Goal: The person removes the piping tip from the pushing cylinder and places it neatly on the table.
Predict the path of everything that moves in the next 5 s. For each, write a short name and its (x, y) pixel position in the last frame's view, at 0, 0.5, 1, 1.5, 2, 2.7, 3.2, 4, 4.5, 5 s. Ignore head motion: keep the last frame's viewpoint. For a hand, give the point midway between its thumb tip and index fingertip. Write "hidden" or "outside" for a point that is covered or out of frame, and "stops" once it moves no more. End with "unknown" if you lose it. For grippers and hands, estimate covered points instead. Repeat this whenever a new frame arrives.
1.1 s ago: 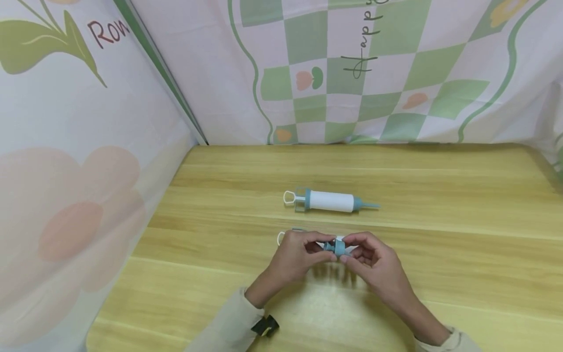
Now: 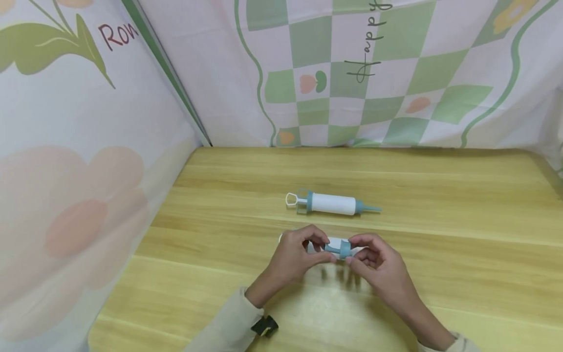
slender teal piping tip: (334, 250) (335, 248) (336, 248) (340, 249) (343, 250) (353, 251) (366, 250) (389, 252) (400, 250) (404, 252)
teal screw ring: (345, 249) (350, 248) (360, 247) (369, 248) (380, 248) (395, 249) (405, 250) (427, 255) (435, 256) (442, 259)
left hand: (344, 252) (341, 250) (341, 252) (344, 252) (347, 253) (358, 256) (370, 256) (393, 258) (404, 255) (409, 257)
right hand: (359, 251) (364, 250) (374, 249) (384, 249) (394, 249) (410, 250) (420, 251) (441, 253) (446, 256) (453, 257)

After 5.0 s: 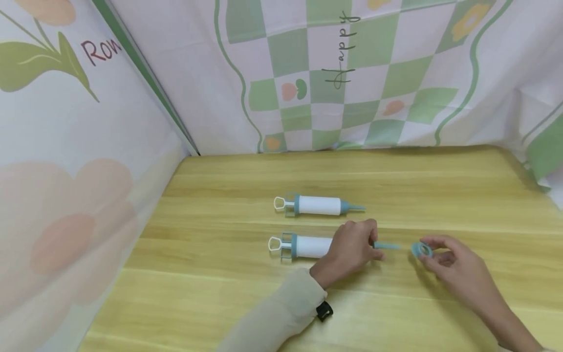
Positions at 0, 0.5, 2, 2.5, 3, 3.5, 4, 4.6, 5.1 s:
slender teal piping tip: (386, 246) (393, 248) (399, 255) (399, 255) (397, 254) stops
left hand: (391, 251) (398, 253) (402, 254) (404, 253) (401, 254) (395, 249) (360, 238) (327, 225) (308, 213)
right hand: (431, 249) (435, 251) (436, 252) (440, 251) (432, 248) (420, 244) (414, 237) (397, 223) (388, 216)

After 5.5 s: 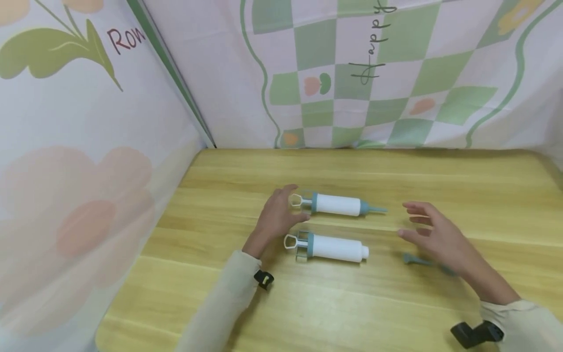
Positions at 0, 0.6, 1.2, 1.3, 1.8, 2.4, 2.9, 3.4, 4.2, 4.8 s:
left hand: (315, 202) (319, 200) (322, 200) (323, 200) (326, 199) (329, 201) (330, 204) (328, 205) (326, 204) (325, 209)
right hand: (413, 216) (412, 208) (395, 207) (392, 208) (383, 205) (379, 207) (378, 210) stops

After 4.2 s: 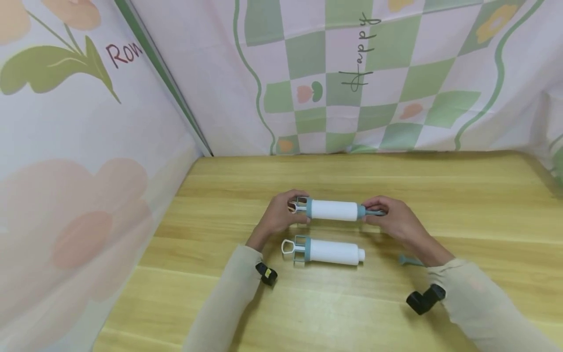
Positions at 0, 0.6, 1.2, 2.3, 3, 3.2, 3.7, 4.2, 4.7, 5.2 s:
white piping cylinder with plunger: (330, 210) (330, 213) (328, 216) (337, 230) stops
teal piping tip with screw ring: (363, 212) (365, 214) (367, 218) (379, 234) (376, 232) (376, 234) (377, 233) (375, 230) stops
left hand: (321, 208) (320, 212) (317, 215) (324, 226) (321, 226) (323, 228) (325, 226) (323, 223) stops
right hand: (373, 211) (374, 213) (377, 218) (390, 231) (386, 227) (386, 231) (387, 228) stops

